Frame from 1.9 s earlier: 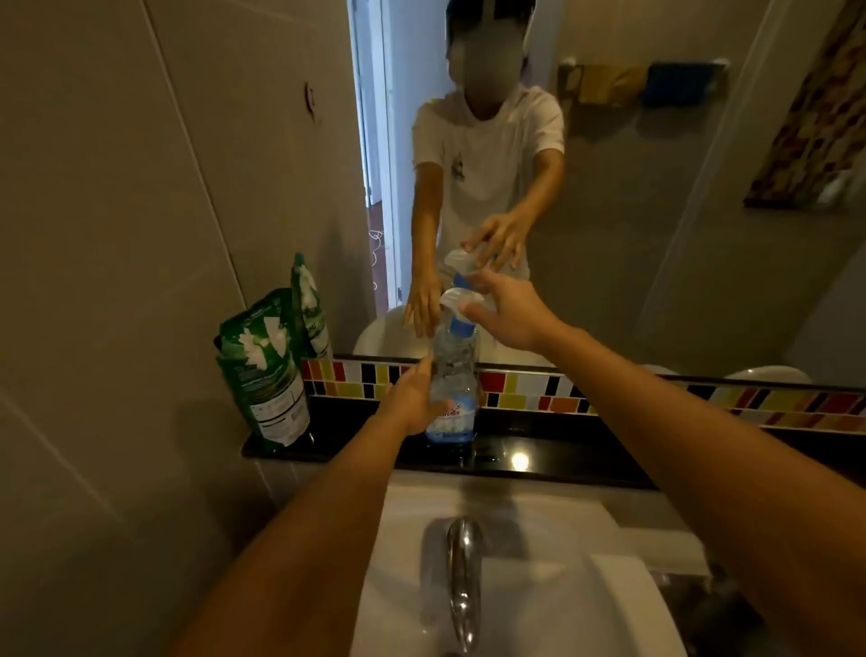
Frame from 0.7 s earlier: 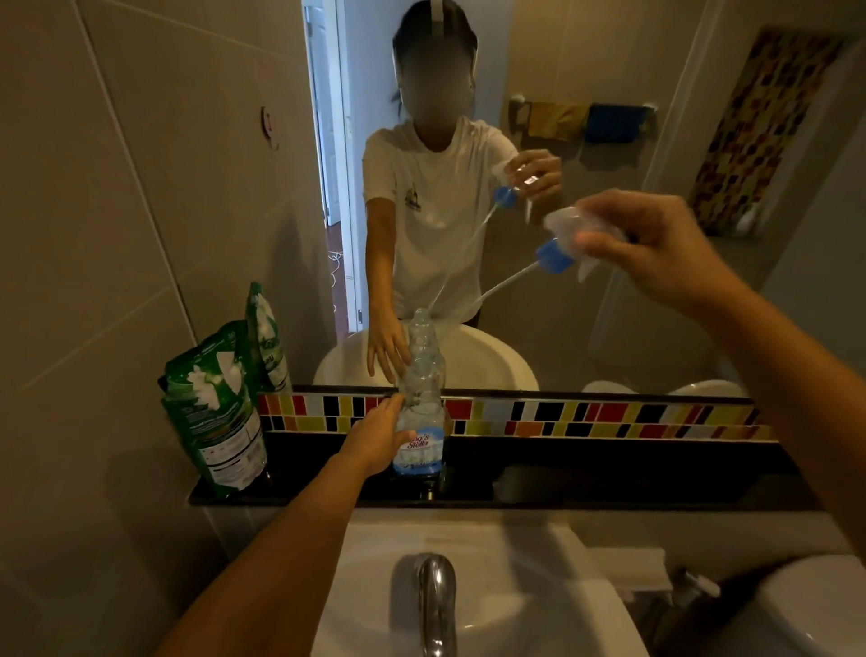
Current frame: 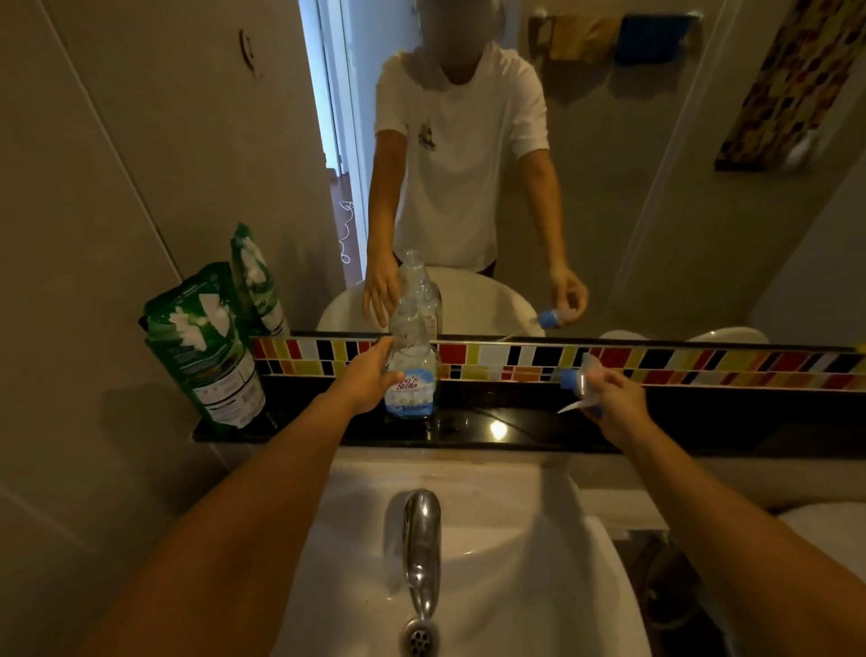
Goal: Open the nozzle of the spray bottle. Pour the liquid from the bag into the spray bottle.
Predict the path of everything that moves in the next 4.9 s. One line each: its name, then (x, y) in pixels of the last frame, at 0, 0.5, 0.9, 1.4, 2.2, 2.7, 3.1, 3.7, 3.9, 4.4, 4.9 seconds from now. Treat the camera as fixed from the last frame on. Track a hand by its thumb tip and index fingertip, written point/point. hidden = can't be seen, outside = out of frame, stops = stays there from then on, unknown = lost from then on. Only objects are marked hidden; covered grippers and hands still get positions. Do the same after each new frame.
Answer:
white and blue spray nozzle with tube: (580, 382) (521, 403) (497, 406) stops
green refill pouch: (207, 352) (207, 352) (207, 352) (207, 352) (223, 350) (239, 352) (265, 356) (442, 327) (490, 334) stops
left hand: (404, 373)/(401, 341) (401, 373)/(400, 341) (398, 375)/(392, 333) (191, 374)/(144, 366) (213, 352)/(178, 341) (189, 347)/(189, 342) (226, 349)/(208, 333) (436, 345)/(385, 290) (482, 348)/(435, 297) (492, 348)/(440, 310) (476, 343)/(434, 310)
right hand: (584, 368)/(581, 376) (530, 390)/(540, 387) (496, 345)/(495, 332) (264, 313)/(258, 297) (224, 281)/(228, 280) (255, 327)/(249, 330) (282, 315)/(268, 321) (479, 265)/(459, 274) (524, 267)/(505, 275) (511, 269)/(500, 288) (496, 260)/(492, 277)

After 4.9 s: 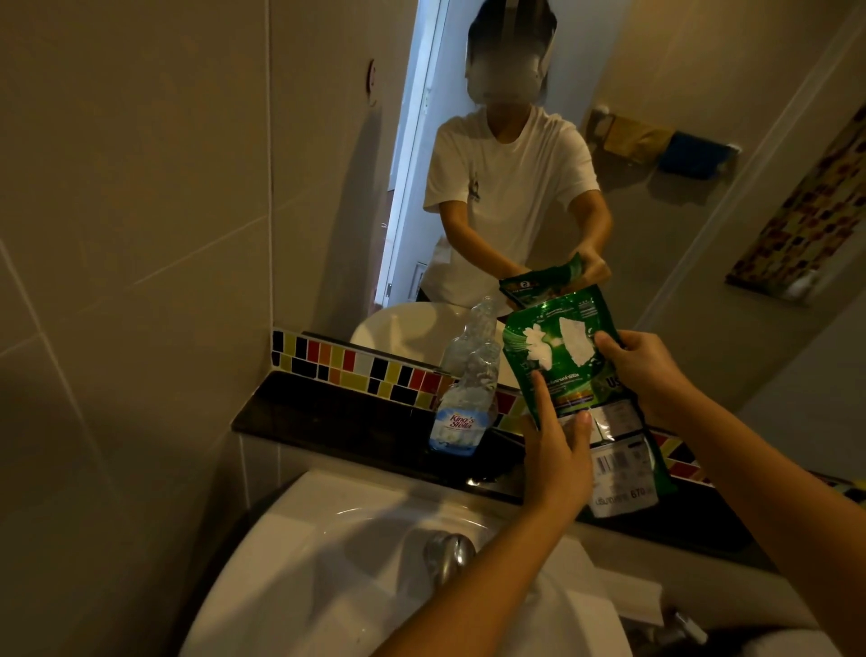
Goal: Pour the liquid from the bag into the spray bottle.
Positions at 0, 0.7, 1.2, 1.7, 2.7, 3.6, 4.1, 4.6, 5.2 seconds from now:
green refill pouch: (580, 398) (590, 390) (593, 384) (596, 380) (609, 373) (626, 368) stops
left hand: (593, 410)/(536, 364) (598, 397)/(541, 360) (602, 391)/(541, 358) (607, 385)/(541, 352) (619, 375)/(552, 347) (639, 374)/(563, 342) stops
right hand: (594, 332)/(582, 345) (591, 322)/(585, 337) (587, 316)/(589, 338) (589, 314)/(591, 335) (596, 305)/(598, 324) (610, 299)/(611, 315) stops

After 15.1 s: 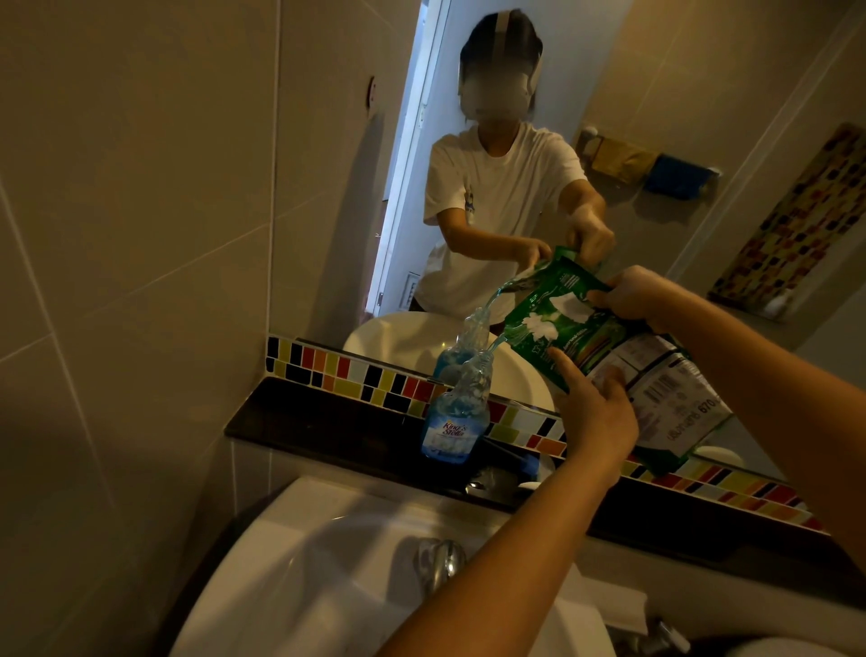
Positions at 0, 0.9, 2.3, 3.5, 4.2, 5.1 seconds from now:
green refill pouch: (614, 358) (612, 356) (609, 351) (600, 346) (596, 342) (593, 346)
left hand: (613, 370)/(551, 344) (612, 367)/(549, 343) (614, 361)/(548, 341) (607, 362)/(540, 338) (603, 352)/(537, 336) (598, 363)/(536, 344)
right hand: (584, 297)/(598, 306) (581, 294)/(596, 302) (578, 290)/(594, 297) (571, 286)/(590, 291) (569, 279)/(588, 284) (567, 287)/(584, 292)

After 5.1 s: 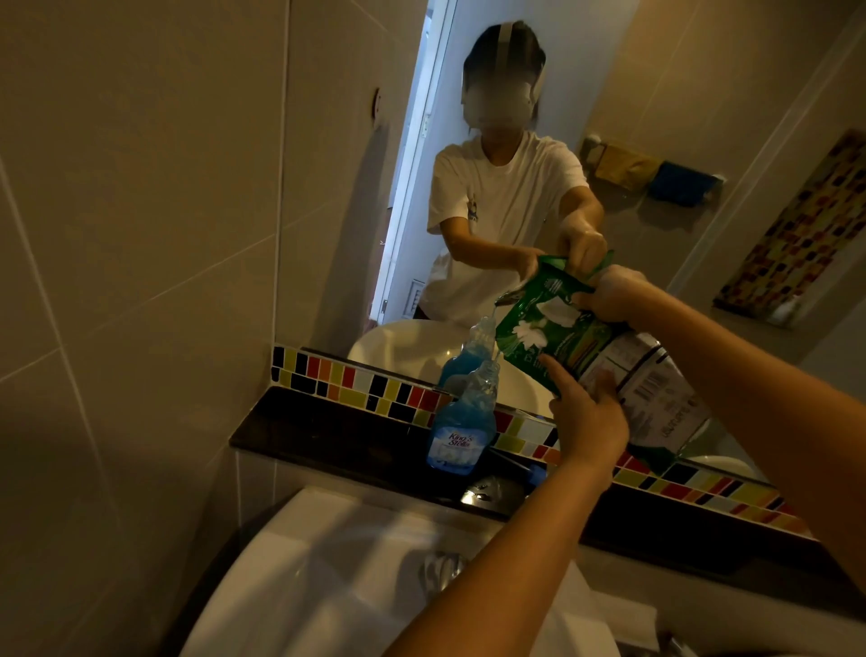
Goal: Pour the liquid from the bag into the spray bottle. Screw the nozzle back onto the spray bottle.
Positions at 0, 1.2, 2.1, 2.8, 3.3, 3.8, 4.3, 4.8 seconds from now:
white and blue spray nozzle with tube: (539, 477) (539, 477) (539, 477) (539, 477) (546, 480) (632, 442) (692, 303) (553, 317)
green refill pouch: (601, 356) (546, 442) (310, 366) (298, 364) stops
left hand: (607, 374)/(543, 354) (497, 443)/(495, 426) (310, 380)/(255, 373) (366, 409)/(338, 373) (502, 434)/(466, 387) (497, 428)/(471, 387) (497, 414)/(470, 390) (495, 414)/(470, 388)
right hand: (574, 296)/(591, 301) (588, 397)/(566, 401) (348, 352)/(339, 350) (451, 450)/(444, 436) (525, 480)/(533, 461) (603, 445)/(610, 427) (672, 330)/(666, 293) (551, 346)/(522, 316)

